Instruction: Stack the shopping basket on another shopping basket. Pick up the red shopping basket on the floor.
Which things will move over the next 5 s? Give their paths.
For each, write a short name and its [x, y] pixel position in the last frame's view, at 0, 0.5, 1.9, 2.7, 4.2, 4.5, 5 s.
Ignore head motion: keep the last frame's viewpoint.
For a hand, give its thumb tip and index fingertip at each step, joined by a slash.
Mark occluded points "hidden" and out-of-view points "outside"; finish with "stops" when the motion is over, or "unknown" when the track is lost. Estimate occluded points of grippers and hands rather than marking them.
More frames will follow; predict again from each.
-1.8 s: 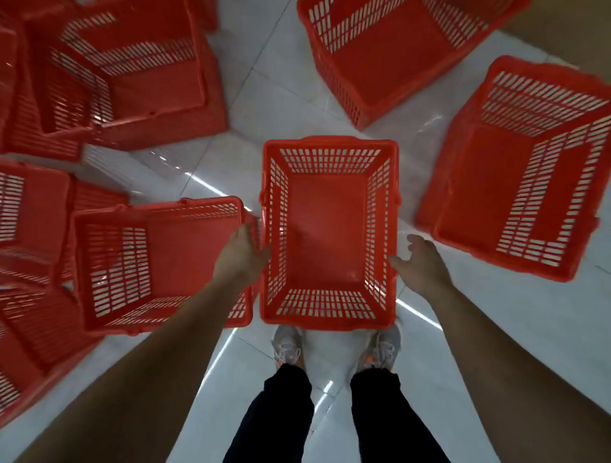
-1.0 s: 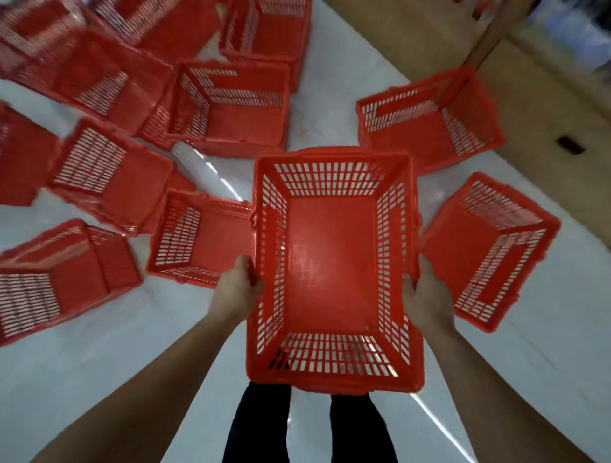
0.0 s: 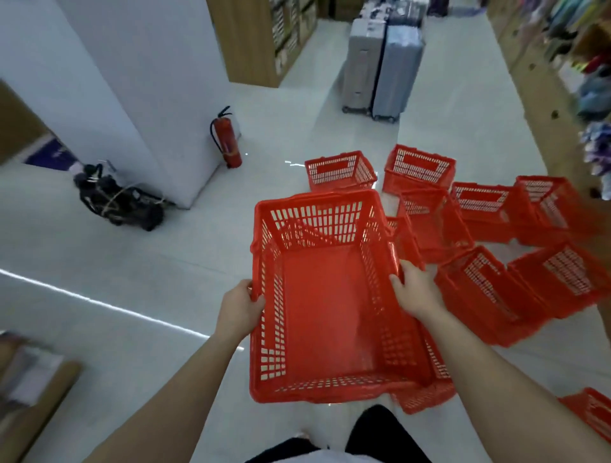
red shopping basket: [334, 296] [313, 241] [311, 268] stops
left hand: [266, 291]/[258, 283] [270, 230]/[261, 229] [301, 246]/[295, 246] [403, 223]/[407, 212] outside outside outside
right hand: [392, 276]/[395, 269] [352, 209]/[350, 207] [340, 231]/[346, 228] [441, 298]/[463, 312] outside outside outside

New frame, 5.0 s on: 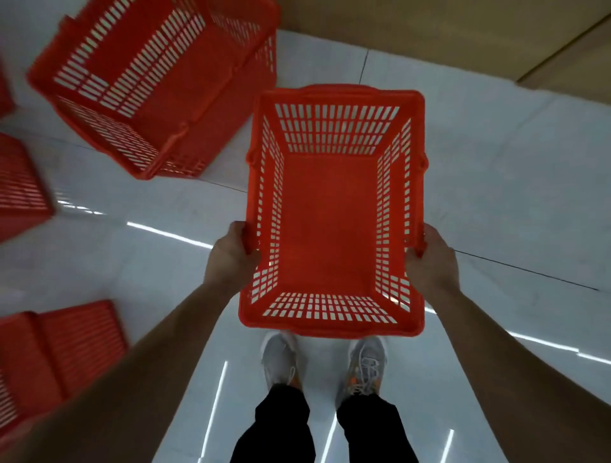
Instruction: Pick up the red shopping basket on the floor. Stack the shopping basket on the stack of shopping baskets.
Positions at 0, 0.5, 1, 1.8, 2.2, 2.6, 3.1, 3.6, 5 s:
red shopping basket: [334, 212] outside hidden hidden hidden outside outside outside outside

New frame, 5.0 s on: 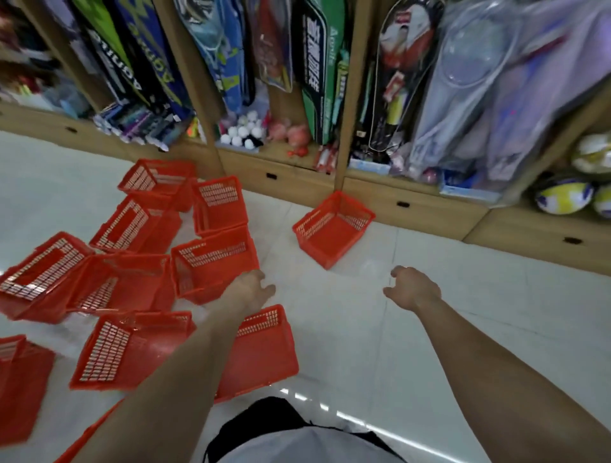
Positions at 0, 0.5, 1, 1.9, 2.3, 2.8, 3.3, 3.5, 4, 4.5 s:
red shopping basket: [332, 227] [332, 227] [332, 227] [332, 230] [332, 239] [314, 247] [316, 345] [300, 395] outside outside
left hand: [272, 287]/[262, 279] [343, 217]/[332, 213] [334, 178]/[324, 180] [319, 238]/[310, 243] [307, 249]/[302, 249] [317, 265]/[303, 267] [415, 386]/[406, 408] outside outside outside
right hand: [385, 289]/[392, 273] [428, 221]/[435, 215] [395, 157]/[397, 154] [359, 215]/[361, 206] [361, 208]/[359, 207] [338, 186]/[332, 185] [304, 237]/[291, 241] [287, 275]/[271, 279] [209, 357]/[200, 359] [78, 441]/[75, 441]

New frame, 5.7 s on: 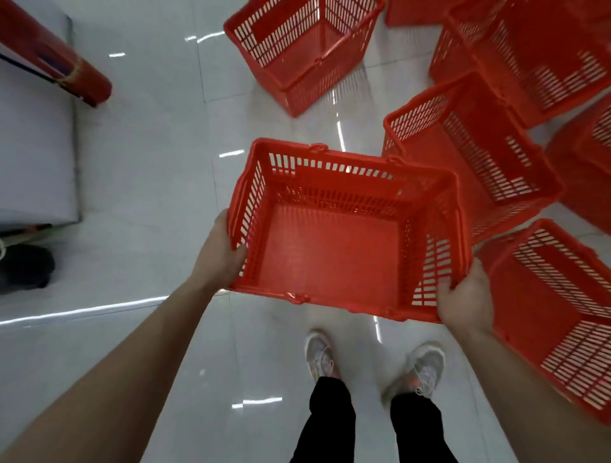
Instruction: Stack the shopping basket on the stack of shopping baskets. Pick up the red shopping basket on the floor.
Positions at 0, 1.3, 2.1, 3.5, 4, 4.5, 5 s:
red shopping basket: [346, 231] [269, 223] [269, 223] hidden hidden hidden hidden
red shopping basket: [549, 310] [549, 310] [525, 307] [336, 225] [342, 247] [330, 246] [330, 246]
left hand: [250, 239]/[239, 211] [554, 326]/[531, 304] [496, 269]/[484, 258] [214, 220]/[202, 205] [263, 247]/[236, 236] [436, 236]/[416, 224] [507, 198]/[491, 191]
right hand: [448, 277]/[469, 256] outside outside [500, 264]/[501, 245] [447, 290]/[455, 279] [569, 262]/[563, 243] [584, 244]/[582, 237]

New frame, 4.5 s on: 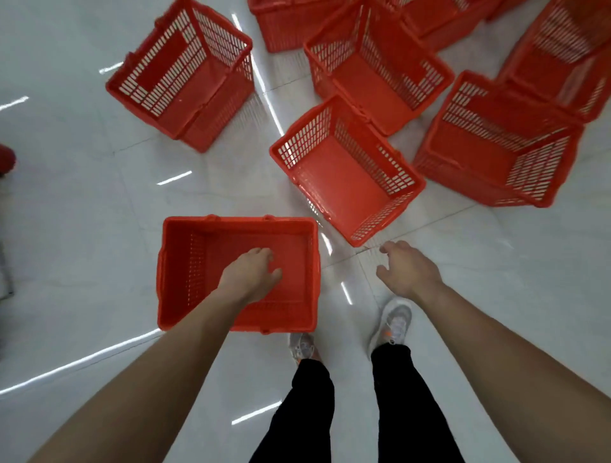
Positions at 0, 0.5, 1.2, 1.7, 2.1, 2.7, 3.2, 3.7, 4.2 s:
red shopping basket: [346, 170] [346, 170] [376, 193] [394, 213] [405, 188] [252, 243] [233, 269] [237, 273] [237, 273]
left hand: [281, 267]/[273, 257] [354, 213]/[346, 208] [349, 201]/[341, 191] [335, 186]/[324, 181] [326, 153]/[314, 151] [97, 272]/[84, 267] [102, 290]/[92, 286] [221, 304]/[205, 283] [540, 259]/[493, 228]
right hand: [379, 265]/[383, 248] [423, 234]/[427, 226] [429, 219]/[444, 215] [462, 229]/[468, 225] [524, 203]/[526, 194] [366, 228]/[368, 209] [303, 269]/[313, 251] [334, 282]/[344, 265] outside

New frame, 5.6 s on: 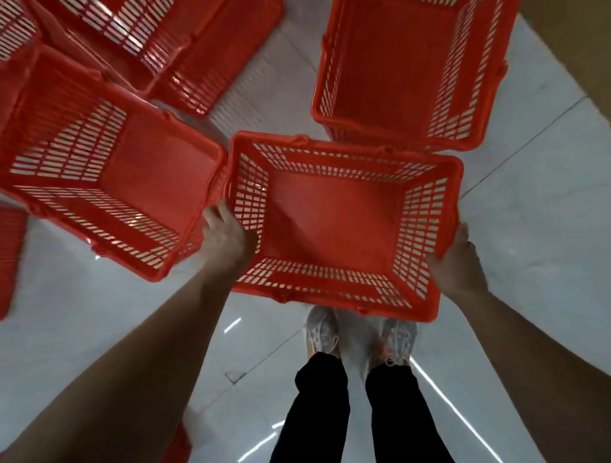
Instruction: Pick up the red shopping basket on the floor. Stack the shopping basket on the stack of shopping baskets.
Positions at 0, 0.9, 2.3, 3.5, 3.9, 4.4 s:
red shopping basket: [339, 226] [291, 454] outside outside outside outside

